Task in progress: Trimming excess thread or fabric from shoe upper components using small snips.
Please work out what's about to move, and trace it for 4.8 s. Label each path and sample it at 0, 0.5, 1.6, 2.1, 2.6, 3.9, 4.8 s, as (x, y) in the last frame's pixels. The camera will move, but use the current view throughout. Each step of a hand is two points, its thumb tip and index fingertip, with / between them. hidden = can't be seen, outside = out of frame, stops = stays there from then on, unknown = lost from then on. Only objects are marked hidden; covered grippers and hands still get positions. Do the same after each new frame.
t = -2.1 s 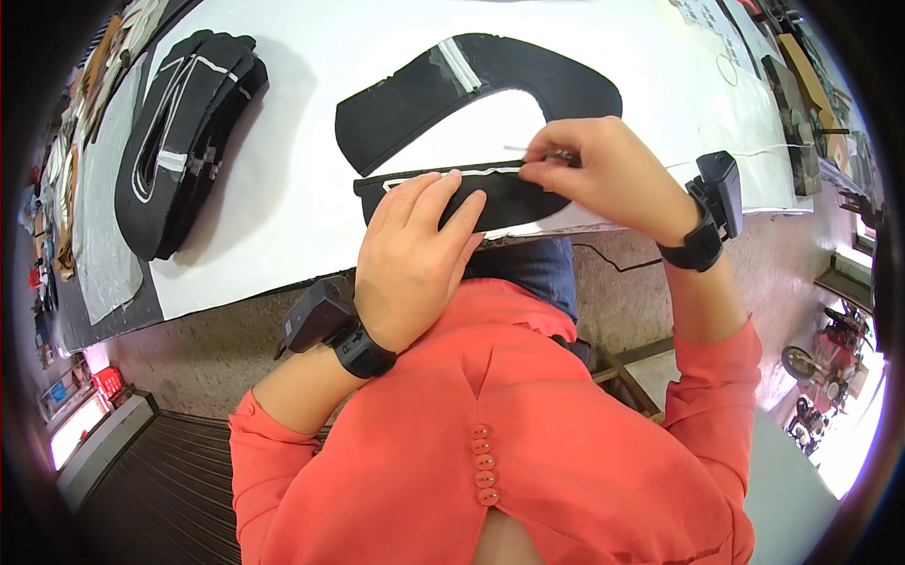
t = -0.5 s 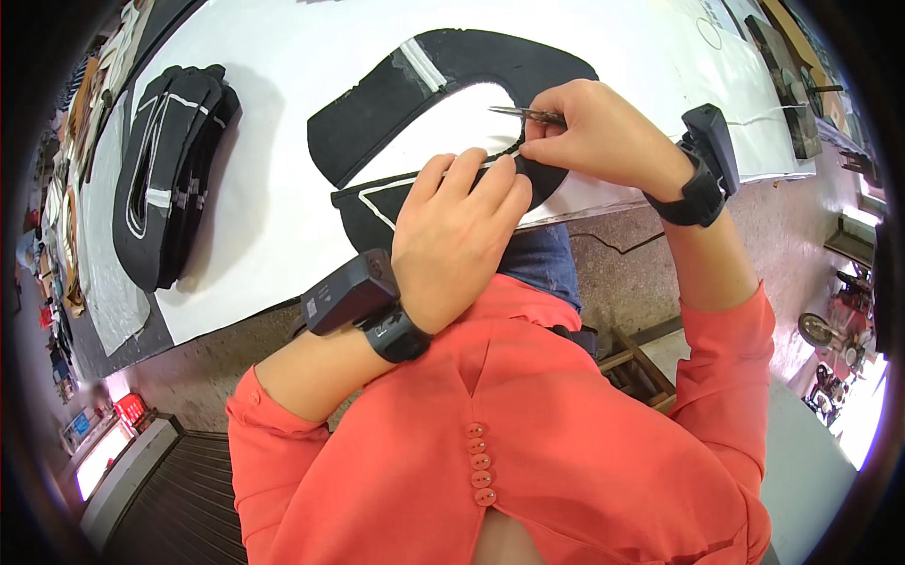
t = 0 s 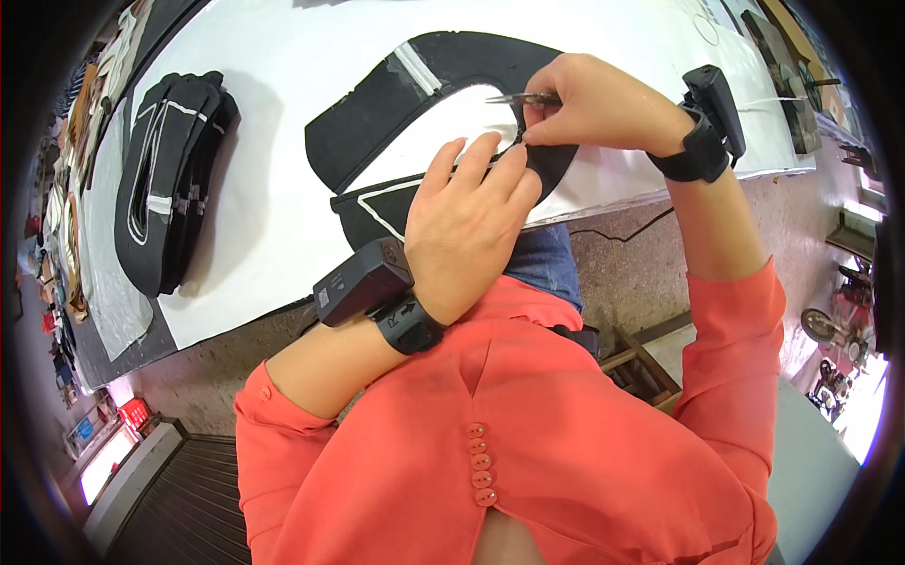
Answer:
small metal thread snips: (526, 99) (516, 135) (515, 138) (511, 160) (518, 142) (512, 148) (499, 148)
black U-shaped shoe upper: (529, 66) (530, 94) (540, 212) (508, 236) (515, 235) (485, 232) (396, 191)
thin white reinforcing tape: (513, 145) (497, 177) (498, 177) (494, 193) stops
left hand: (516, 206)/(526, 177) (484, 229)/(496, 210) (476, 229)/(491, 210) (447, 237)/(464, 225) (465, 236)/(481, 220) (442, 272)/(458, 233) (466, 243)/(480, 223)
right hand: (538, 136)/(553, 125) (520, 166)/(535, 160) (527, 165)/(539, 160) (519, 187)/(526, 184) (523, 171)/(531, 166) (512, 169)/(520, 158) (516, 173)/(522, 167)

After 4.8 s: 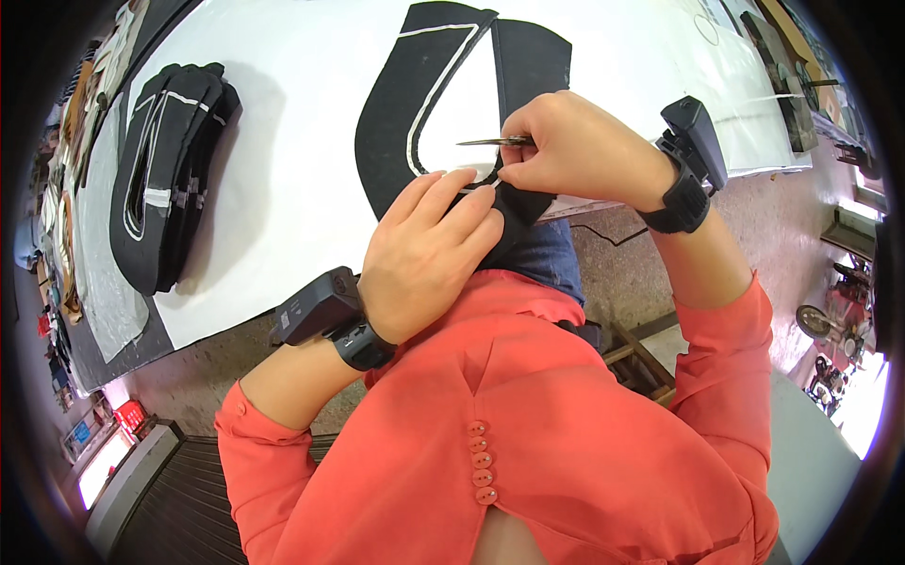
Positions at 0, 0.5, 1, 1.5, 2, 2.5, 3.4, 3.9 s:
small metal thread snips: (503, 141) (504, 128) (496, 130) (509, 120) (502, 134) (512, 99) (531, 79) (534, 108)
black U-shaped shoe upper: (400, 184) (386, 180) (375, 175) (376, 178) (363, 200) (363, 196) (362, 206) (342, 228)
thin white reinforcing tape: (495, 182) (492, 175) (483, 181) (499, 162) (489, 178) (498, 162) (510, 143) (508, 156)
left hand: (471, 236)/(485, 216) (473, 229)/(491, 210) (462, 231)/(475, 216) (469, 224)/(482, 209) (470, 235)/(485, 214) (471, 233)/(485, 213) (480, 224)/(496, 195) (473, 236)/(491, 207)
right hand: (521, 166)/(525, 160) (507, 168)/(523, 156) (506, 168)/(519, 159) (518, 149)/(531, 140) (507, 168)/(523, 164) (515, 138)/(527, 135) (521, 118)/(538, 112) (532, 147)/(543, 143)

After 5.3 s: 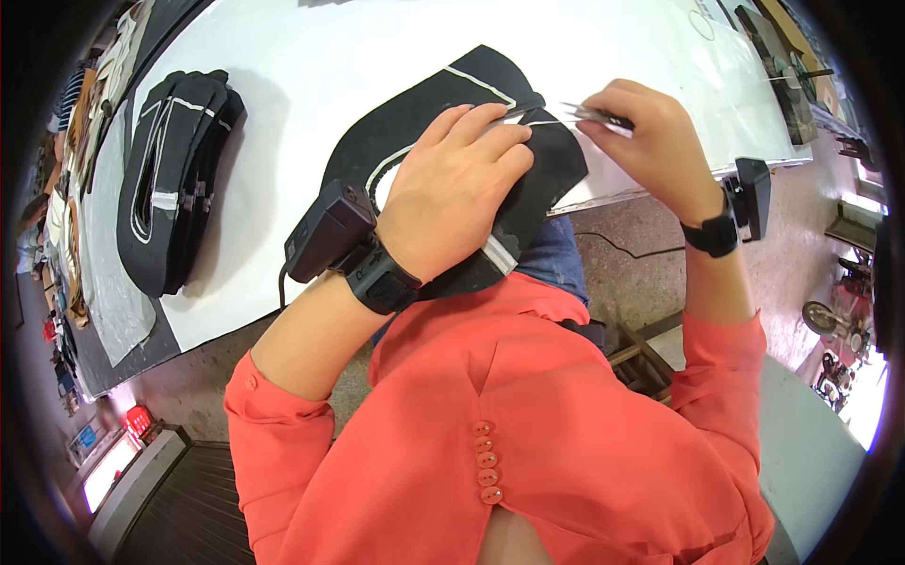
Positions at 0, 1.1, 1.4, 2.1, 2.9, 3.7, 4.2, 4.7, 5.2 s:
small metal thread snips: (601, 117) (563, 153) (560, 151) (563, 149) (573, 163) (477, 189) (537, 144) (544, 150) (526, 158)
black U-shaped shoe upper: (349, 167) (340, 167) (337, 167) (341, 169) (423, 281) (149, 202) (158, 253) (148, 258) (148, 258)
thin white reinforcing tape: (552, 123) (596, 130) (597, 131) (692, 95) stops
left hand: (494, 171)/(516, 161) (482, 171)/(529, 138) (480, 172)/(528, 139) (482, 174)/(529, 138) (437, 203)/(475, 142) (128, 210)/(131, 188) (120, 240)/(106, 223) outside outside
right hand: (584, 125)/(585, 114) (572, 158)/(602, 171) (569, 159)/(599, 169) (565, 152)/(593, 162) (550, 178)/(571, 166) (462, 202)/(470, 184) (521, 154)/(527, 145) (526, 155)/(529, 143) (514, 167)/(515, 148)

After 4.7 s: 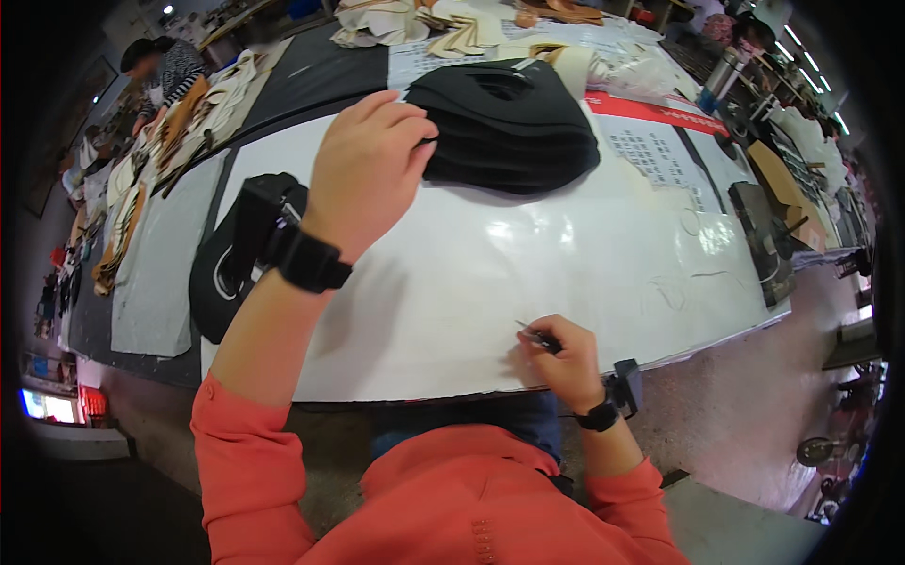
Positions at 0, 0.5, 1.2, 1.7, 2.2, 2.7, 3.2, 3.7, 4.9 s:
small metal thread snips: (540, 338) (525, 343) (525, 342) (598, 310) (686, 256) (651, 249) (385, 260) (458, 289) (445, 272)
black U-shaped shoe upper: hidden (537, 106) (383, 28) (492, 311) (485, 370) (498, 385) (549, 380) (538, 382) (536, 383)
thin white reinforcing tape: (665, 292) (665, 292) (665, 292) (665, 292) (658, 276) (663, 261) (359, 278) (440, 327) (441, 312)
left hand: (420, 143)/(425, 129) (515, 126)/(505, 114) (361, 32)/(357, 31) (417, 318)/(443, 312) (399, 359)/(413, 329) (419, 388)/(427, 347) (485, 400)/(492, 368) (432, 379)/(422, 344) (432, 346)/(434, 330)
right hand: (527, 340)/(530, 331) (516, 349)/(519, 335) (515, 347)/(517, 335) (574, 304)/(569, 310) (671, 272)/(672, 261) (646, 266)/(650, 259) (372, 277)/(381, 262) (452, 307)/(458, 300) (448, 293)/(458, 284)

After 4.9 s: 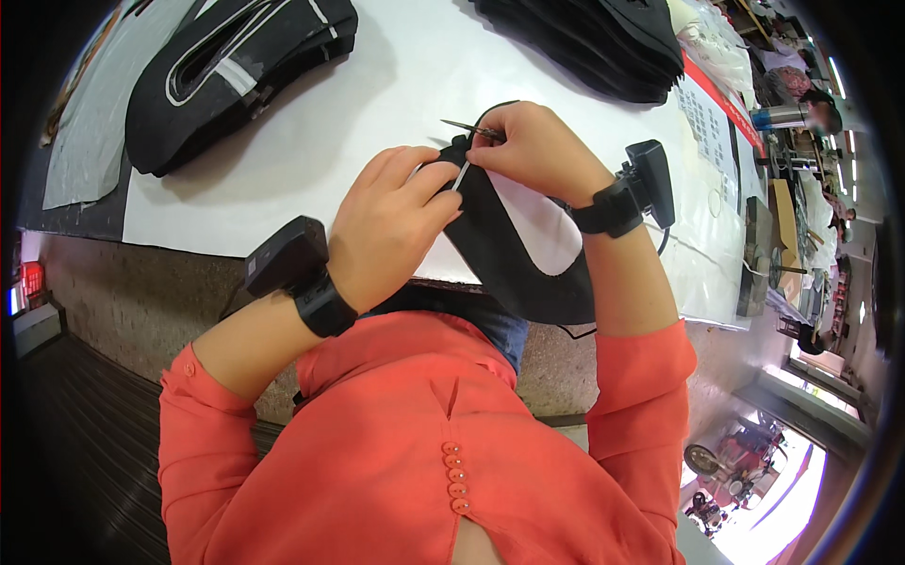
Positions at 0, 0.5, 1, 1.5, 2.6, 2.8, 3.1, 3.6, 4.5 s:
small metal thread snips: (477, 131) (546, 211) (512, 257) (497, 259) (547, 223) (549, 207) (554, 214) (544, 213) (567, 216)
black U-shaped shoe upper: (556, 295) (555, 297) (602, 241) (604, 247) (597, 190) stops
thin white reinforcing tape: (461, 175) (500, 172) (488, 193) (489, 194) (497, 219) (495, 221) (496, 223) (511, 226) (540, 232)
left hand: (439, 213)/(451, 194) (434, 209)/(456, 193) (437, 206)/(456, 190) (441, 201)/(471, 175) (462, 273)/(481, 235) (463, 271)/(480, 235) (460, 271)/(480, 234) (486, 274)/(502, 246) (515, 272)/(531, 260)
right hand: (473, 155)/(484, 150) (547, 213)/(533, 175) (523, 260)/(507, 220) (482, 275)/(504, 223) (529, 230)/(543, 234) (530, 218)/(538, 220) (534, 228)/(544, 233) (533, 228)/(542, 229) (559, 232)/(565, 231)

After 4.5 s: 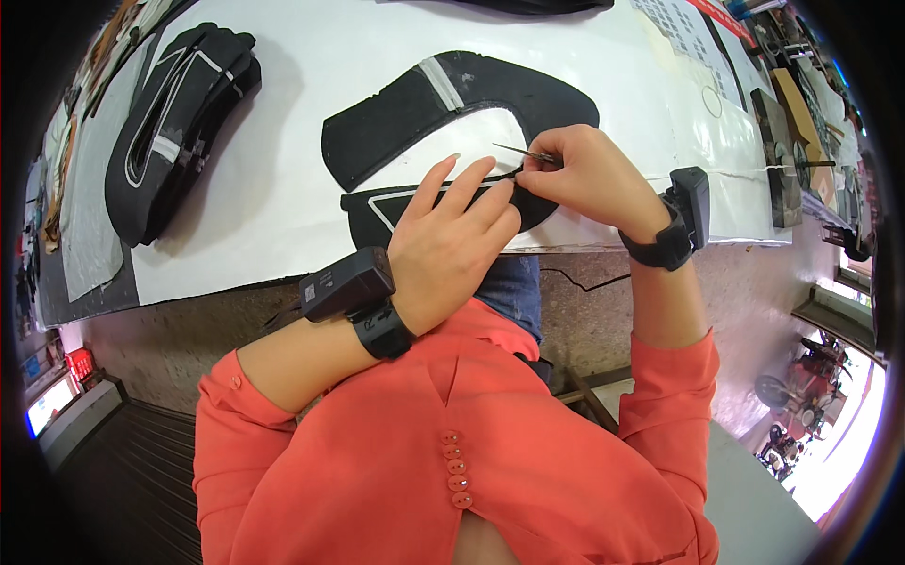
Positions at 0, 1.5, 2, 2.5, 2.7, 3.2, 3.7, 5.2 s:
small metal thread snips: (533, 155) (515, 168) (517, 173) (537, 158) (533, 155) (521, 162) (527, 162) (506, 176)
black U-shaped shoe upper: (557, 110) (531, 227) (522, 237) (540, 227) (540, 227) (510, 243) (516, 245) (406, 172)
thin white reinforcing tape: (506, 181) (495, 193) (490, 201) (513, 190) (513, 184) (501, 197) (506, 189) (481, 193)
left hand: (489, 231)/(501, 215) (473, 239)/(488, 221) (469, 239)/(477, 229) (482, 235)/(493, 222) (490, 228)/(499, 217) (456, 237)/(480, 220) (474, 231)/(492, 220) (460, 248)/(470, 232)
right hand: (527, 175)/(539, 172) (515, 191)/(523, 186) (512, 195)/(522, 189) (533, 183)/(541, 175) (531, 182)/(540, 174) (520, 188)/(527, 184) (525, 187)/(531, 183) (505, 197)/(516, 194)

